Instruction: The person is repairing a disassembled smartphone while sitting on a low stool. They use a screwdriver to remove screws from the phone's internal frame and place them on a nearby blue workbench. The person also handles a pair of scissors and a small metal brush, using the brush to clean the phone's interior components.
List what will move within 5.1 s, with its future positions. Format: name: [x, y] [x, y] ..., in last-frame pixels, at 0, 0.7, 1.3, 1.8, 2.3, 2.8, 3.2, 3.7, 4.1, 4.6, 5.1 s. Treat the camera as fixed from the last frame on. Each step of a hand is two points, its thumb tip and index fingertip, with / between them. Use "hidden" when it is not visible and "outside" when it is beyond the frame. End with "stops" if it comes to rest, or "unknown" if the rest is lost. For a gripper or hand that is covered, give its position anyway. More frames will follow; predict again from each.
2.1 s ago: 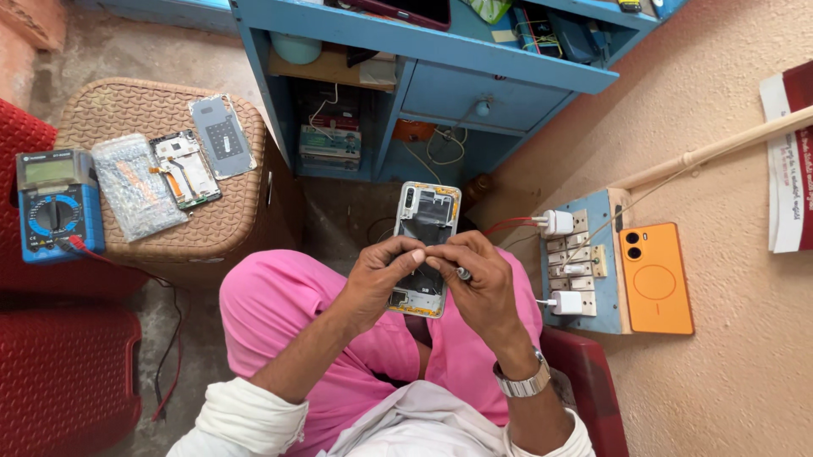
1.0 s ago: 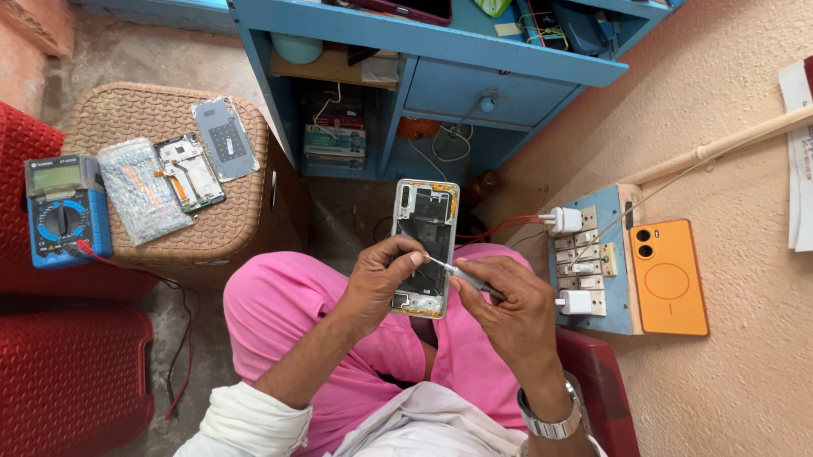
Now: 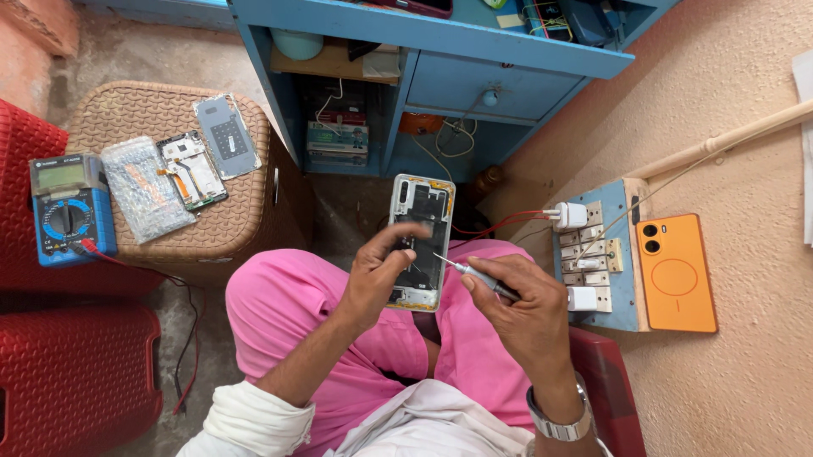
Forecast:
opened silver smartphone: [418, 241] [404, 227] [408, 227] [406, 227] [406, 230] [409, 230] [409, 230] [411, 232] [399, 230] [394, 228] [388, 229]
small precision screwdriver: [478, 275] [450, 309] [450, 309] [445, 304] [444, 306] [443, 307] [428, 300] [441, 309] [434, 302] [427, 296] [435, 299]
left hand: [411, 256]/[427, 232] [401, 255]/[388, 181] [402, 259]/[391, 182] [401, 264]/[398, 186] [398, 269]/[406, 196] [397, 271]/[412, 203] [397, 271]/[413, 203] [397, 275]/[415, 206] [384, 271]/[401, 197] [382, 266]/[397, 189] [383, 258]/[408, 196]
right hand: [467, 280]/[473, 258] [439, 311]/[444, 299] [435, 308]/[440, 294] [433, 309]/[437, 292] [431, 311]/[444, 294] [430, 311]/[443, 292] [430, 309]/[441, 293] [432, 312]/[441, 295] [421, 305]/[427, 284] [417, 300]/[418, 287] [419, 299]/[426, 283]

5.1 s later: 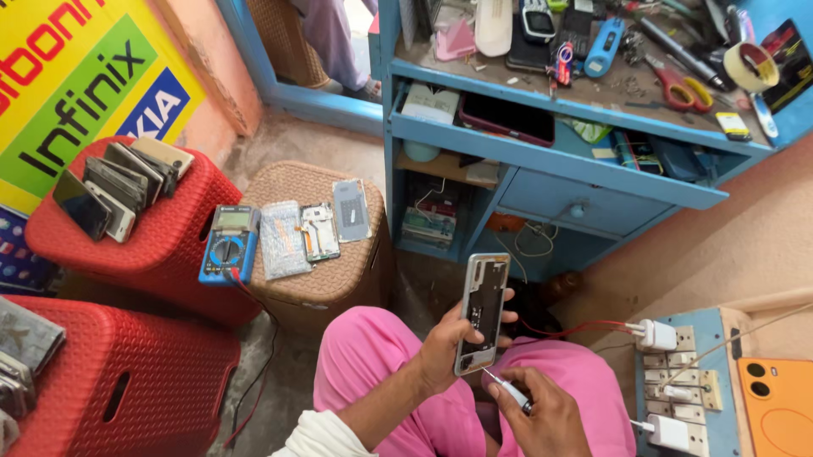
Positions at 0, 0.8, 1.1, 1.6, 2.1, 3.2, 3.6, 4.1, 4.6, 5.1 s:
small precision screwdriver: [511, 391] [518, 393] [520, 397] [513, 391] [509, 390] [488, 387] [508, 388] [513, 390] stops
left hand: [475, 336]/[503, 288] [474, 330]/[513, 308] [469, 325]/[512, 306] [473, 329]/[511, 304] [478, 335]/[511, 308] [472, 340]/[508, 313] [472, 332]/[509, 306] stops

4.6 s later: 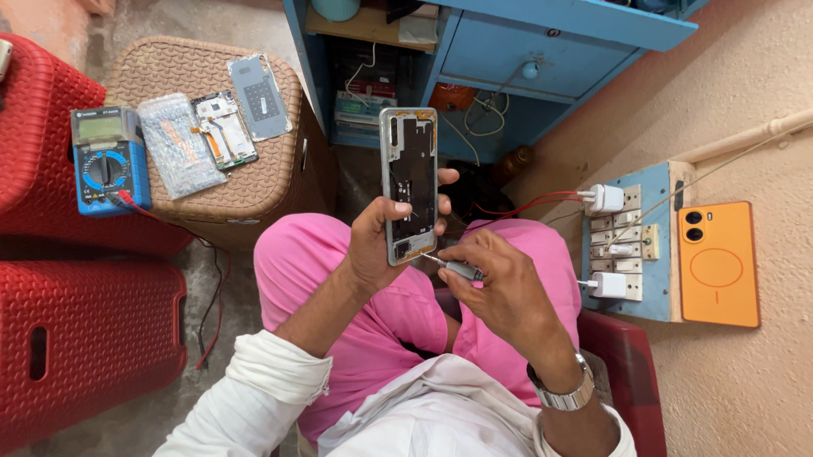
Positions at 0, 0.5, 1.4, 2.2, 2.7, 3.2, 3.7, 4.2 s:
opened silver smartphone: [410, 185] [411, 185] [406, 188] [407, 194] [406, 190] [394, 189] stops
small precision screwdriver: [457, 268] [458, 268] [465, 261] [426, 248] [586, 44] outside outside outside
left hand: [403, 208]/[448, 173] [402, 210]/[448, 174] [397, 206]/[446, 177] [402, 207]/[440, 182] [398, 201]/[440, 181] [384, 199]/[420, 171] [383, 201]/[419, 179] [382, 203]/[419, 180]
right hand: [444, 274]/[445, 254] [444, 274]/[447, 253] [447, 264]/[454, 247] [424, 259]/[435, 247] [568, 45]/[564, 65] outside outside outside

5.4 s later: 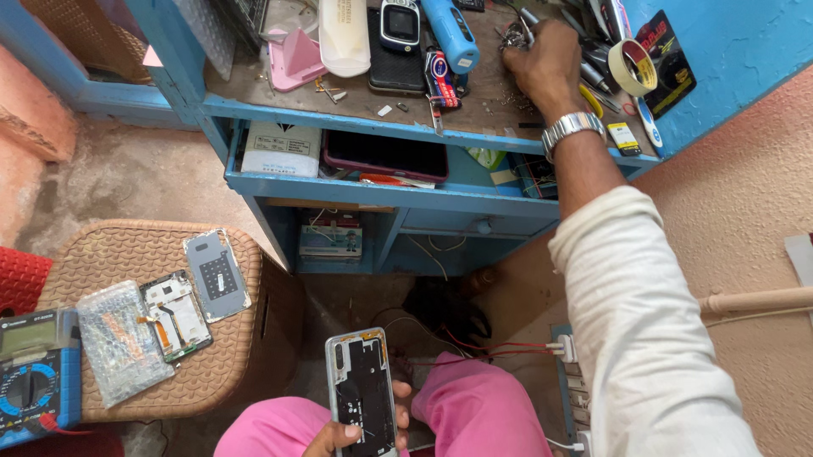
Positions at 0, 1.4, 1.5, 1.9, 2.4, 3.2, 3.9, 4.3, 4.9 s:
small precision screwdriver: [528, 33] [528, 65] [529, 73] [556, 65] [526, 40] [524, 54] [567, 75] [642, 37] [591, 17]
bristly metal clump of screws: [513, 41] [502, 78] [501, 89] [535, 85] [505, 56] [502, 65] [507, 70] stops
roll of masking tape: [633, 67] [633, 67] [633, 67] [633, 67] [633, 67] [633, 67] [633, 67] [639, 67] [651, 68]
left hand: [354, 432]/[395, 382] [354, 430]/[390, 375] [357, 431]/[383, 371] [356, 428]/[388, 371] [357, 431]/[375, 363] [359, 435]/[375, 360] [365, 432]/[370, 355] [365, 434]/[378, 360] [358, 433]/[386, 373]
right hand: [509, 52]/[521, 39] [499, 90]/[526, 74] [504, 99]/[528, 88] [531, 93]/[552, 90] [502, 71]/[519, 56] [498, 78]/[513, 60] [551, 95]/[559, 89] [607, 36]/[608, 38] [565, 30]/[566, 18]

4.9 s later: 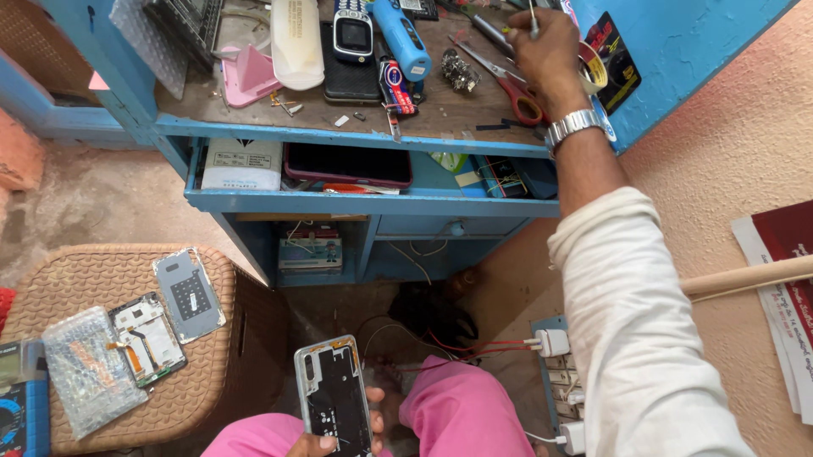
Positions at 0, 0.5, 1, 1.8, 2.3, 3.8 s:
opened silver smartphone: [334, 401] [338, 407] [338, 404] [333, 403] [333, 404] [346, 425]
small precision screwdriver: [533, 23] [542, 92] [525, 51] [519, 57] [516, 68] [456, 416]
red and yellow scissors: [511, 88] [514, 104] [529, 112] [540, 105] [552, 101] [392, 387]
left hand: [335, 442]/[363, 381] [337, 444]/[368, 382] [339, 443]/[370, 387] [333, 440]/[370, 391] [332, 443]/[367, 391] outside/[383, 394]
right hand: [510, 37]/[511, 25] [523, 126]/[542, 113] [508, 65]/[513, 63] [516, 74]/[513, 58] [521, 82]/[514, 66] [419, 411]/[417, 409]

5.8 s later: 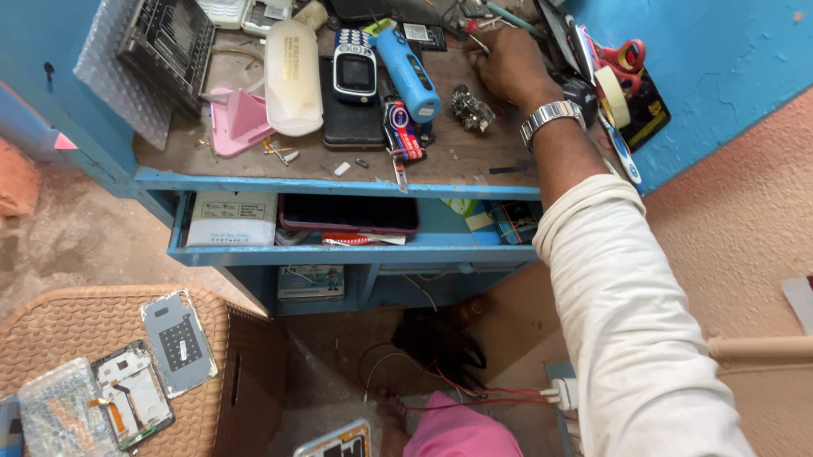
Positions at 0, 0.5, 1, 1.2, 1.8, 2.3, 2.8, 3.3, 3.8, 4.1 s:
opened silver smartphone: hidden hidden [345, 451] [344, 451] [342, 456] outside outside outside outside outside
small precision screwdriver: [479, 43] [466, 45] [515, 58] [501, 55] [497, 60] [497, 82] [539, 115] [515, 112] [544, 100] [571, 91]
bristly metal clump of screws: [471, 110] [471, 110] [471, 110] [471, 110] [471, 110] [464, 108] [505, 131] [504, 141] [514, 128] [520, 131]
right hand: [474, 56]/[468, 46] [473, 52]/[484, 48] [498, 71]/[502, 63] [489, 74]/[488, 65] [483, 67]/[493, 68] [471, 106]/[490, 95] [520, 145]/[522, 119] [495, 142]/[512, 121] [520, 112]/[518, 104] [541, 99]/[537, 93]

